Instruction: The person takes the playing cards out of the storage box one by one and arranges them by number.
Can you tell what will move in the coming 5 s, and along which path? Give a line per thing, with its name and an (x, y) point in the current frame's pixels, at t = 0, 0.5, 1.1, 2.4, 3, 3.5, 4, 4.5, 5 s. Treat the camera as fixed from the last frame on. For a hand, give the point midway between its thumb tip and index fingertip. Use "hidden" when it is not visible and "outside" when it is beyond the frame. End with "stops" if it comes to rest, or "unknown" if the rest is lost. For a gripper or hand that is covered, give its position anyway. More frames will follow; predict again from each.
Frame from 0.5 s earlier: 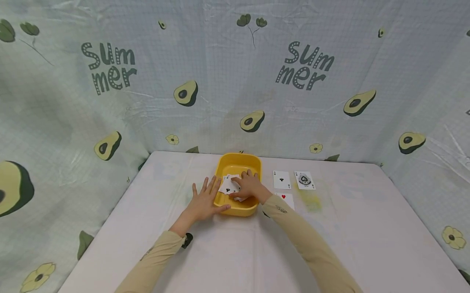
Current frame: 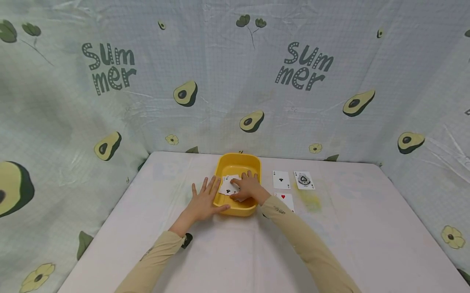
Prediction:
two of clubs playing card: (229, 186) (229, 186) (230, 183) (244, 181) (261, 187) (278, 190) (293, 195) (305, 198) (306, 201)
right hand: (227, 189) (227, 190) (229, 186) (246, 180) (263, 187) (281, 191) (296, 195) (308, 199) (309, 201)

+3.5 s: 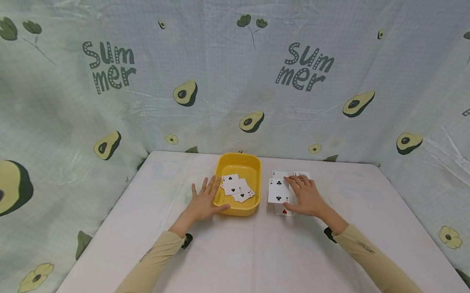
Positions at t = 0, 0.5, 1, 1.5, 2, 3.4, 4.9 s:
two of clubs playing card: (278, 190) (294, 195) (305, 199) (307, 201) (309, 203) stops
right hand: (281, 191) (296, 195) (307, 199) (309, 201) (310, 203) (311, 201) (270, 185)

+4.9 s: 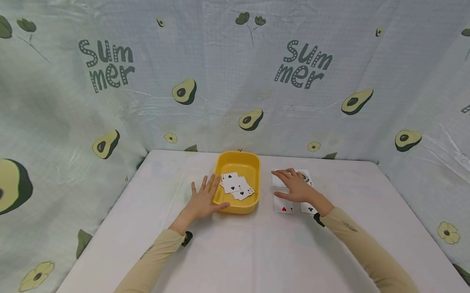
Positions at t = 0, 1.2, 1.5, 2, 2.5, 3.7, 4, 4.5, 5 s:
right hand: (269, 183) (237, 180) (232, 180) (229, 183) (229, 188) (229, 189) (229, 186) (233, 180) (241, 179)

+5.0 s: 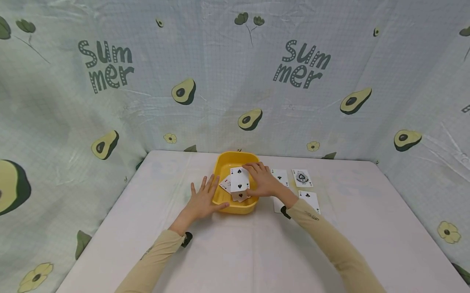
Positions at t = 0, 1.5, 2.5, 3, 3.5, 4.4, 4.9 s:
two of spades playing card: (239, 179) (292, 193) (329, 201) (333, 203) stops
right hand: (240, 179) (294, 193) (332, 201) (336, 203) (336, 205) (334, 206) (323, 197)

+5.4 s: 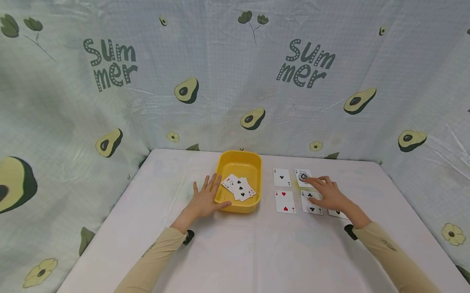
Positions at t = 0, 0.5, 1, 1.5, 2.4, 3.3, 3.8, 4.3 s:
right hand: (303, 189) (282, 184) (261, 182) (244, 182) (236, 188) (238, 190) (237, 184) (240, 180)

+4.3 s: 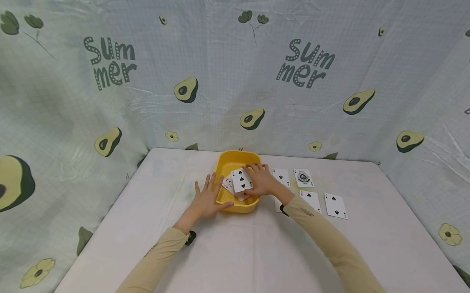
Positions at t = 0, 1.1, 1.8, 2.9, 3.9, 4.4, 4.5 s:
three of spades playing card: (242, 180) (260, 188) (277, 203) (287, 228) (287, 233) stops
right hand: (240, 180) (259, 187) (275, 205) (285, 229) stops

